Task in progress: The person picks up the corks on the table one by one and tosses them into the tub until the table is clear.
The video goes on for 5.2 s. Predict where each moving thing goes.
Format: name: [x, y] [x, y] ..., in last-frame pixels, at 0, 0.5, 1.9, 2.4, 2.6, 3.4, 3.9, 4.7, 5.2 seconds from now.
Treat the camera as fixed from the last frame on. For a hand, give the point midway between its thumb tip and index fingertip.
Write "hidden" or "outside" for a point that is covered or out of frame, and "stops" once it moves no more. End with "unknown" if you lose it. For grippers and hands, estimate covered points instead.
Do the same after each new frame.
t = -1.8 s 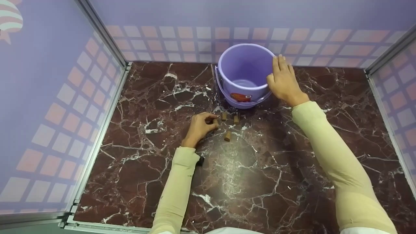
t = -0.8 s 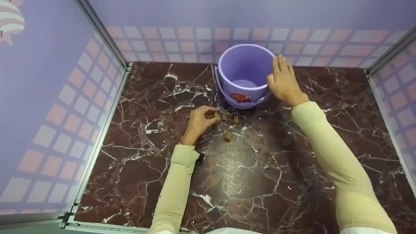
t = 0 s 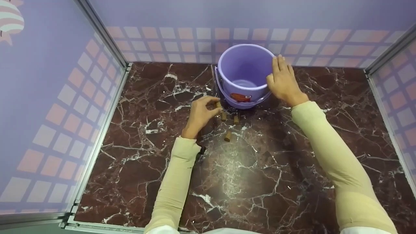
small brown cork: [219, 105] [219, 95] [232, 79] [234, 78] [235, 77] [236, 78] [237, 76] [239, 75] [243, 80]
left hand: [218, 102] [218, 92] [231, 76] [233, 76] [234, 75] [235, 74] [237, 74] [240, 72] [240, 73]

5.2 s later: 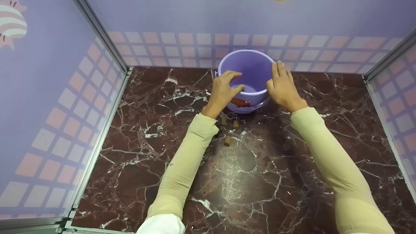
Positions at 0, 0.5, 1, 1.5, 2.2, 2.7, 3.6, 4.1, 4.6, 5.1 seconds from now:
left hand: [240, 78] [236, 80] [228, 99] [222, 117] [224, 129] [226, 131] [227, 137] stops

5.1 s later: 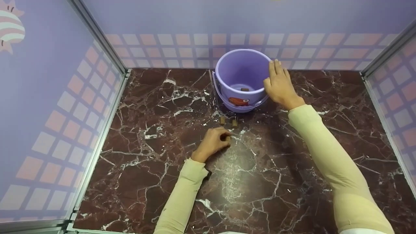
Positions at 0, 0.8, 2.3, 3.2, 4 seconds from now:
small brown cork: [228, 138] [226, 131] [227, 105] [231, 89] [234, 84]
left hand: [228, 136] [225, 128] [227, 101] [231, 86] [234, 80]

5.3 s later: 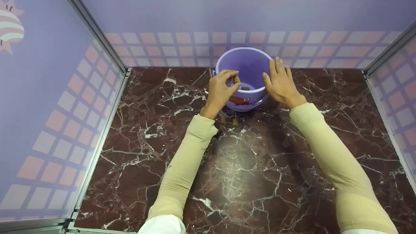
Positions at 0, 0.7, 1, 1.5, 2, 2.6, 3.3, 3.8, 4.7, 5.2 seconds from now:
left hand: [237, 76] [237, 74] [238, 74] [239, 73] [237, 74] [237, 79] [228, 91] [226, 96] [222, 105] [222, 108]

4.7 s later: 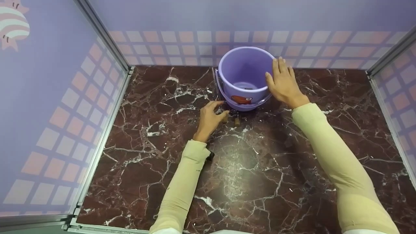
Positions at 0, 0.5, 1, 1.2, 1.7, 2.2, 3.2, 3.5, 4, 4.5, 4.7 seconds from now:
small brown cork: [225, 119] [225, 119] [225, 119] [225, 119] [226, 118] [225, 118] [226, 119] [226, 117] [225, 112] [222, 106] [222, 105]
left hand: [224, 104] [224, 107] [224, 110] [224, 111] [225, 114] [226, 115] [226, 116] [226, 114] [225, 109] [223, 104] [223, 102]

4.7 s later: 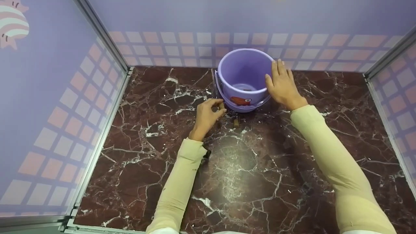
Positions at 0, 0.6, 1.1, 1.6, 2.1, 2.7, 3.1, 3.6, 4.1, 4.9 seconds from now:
small brown cork: [222, 106] [222, 99] [225, 93] [226, 88] [229, 82] [233, 78] [235, 77] [235, 77] [236, 76] hidden
left hand: [222, 103] [222, 96] [225, 90] [227, 85] [230, 79] [234, 76] [235, 75] stops

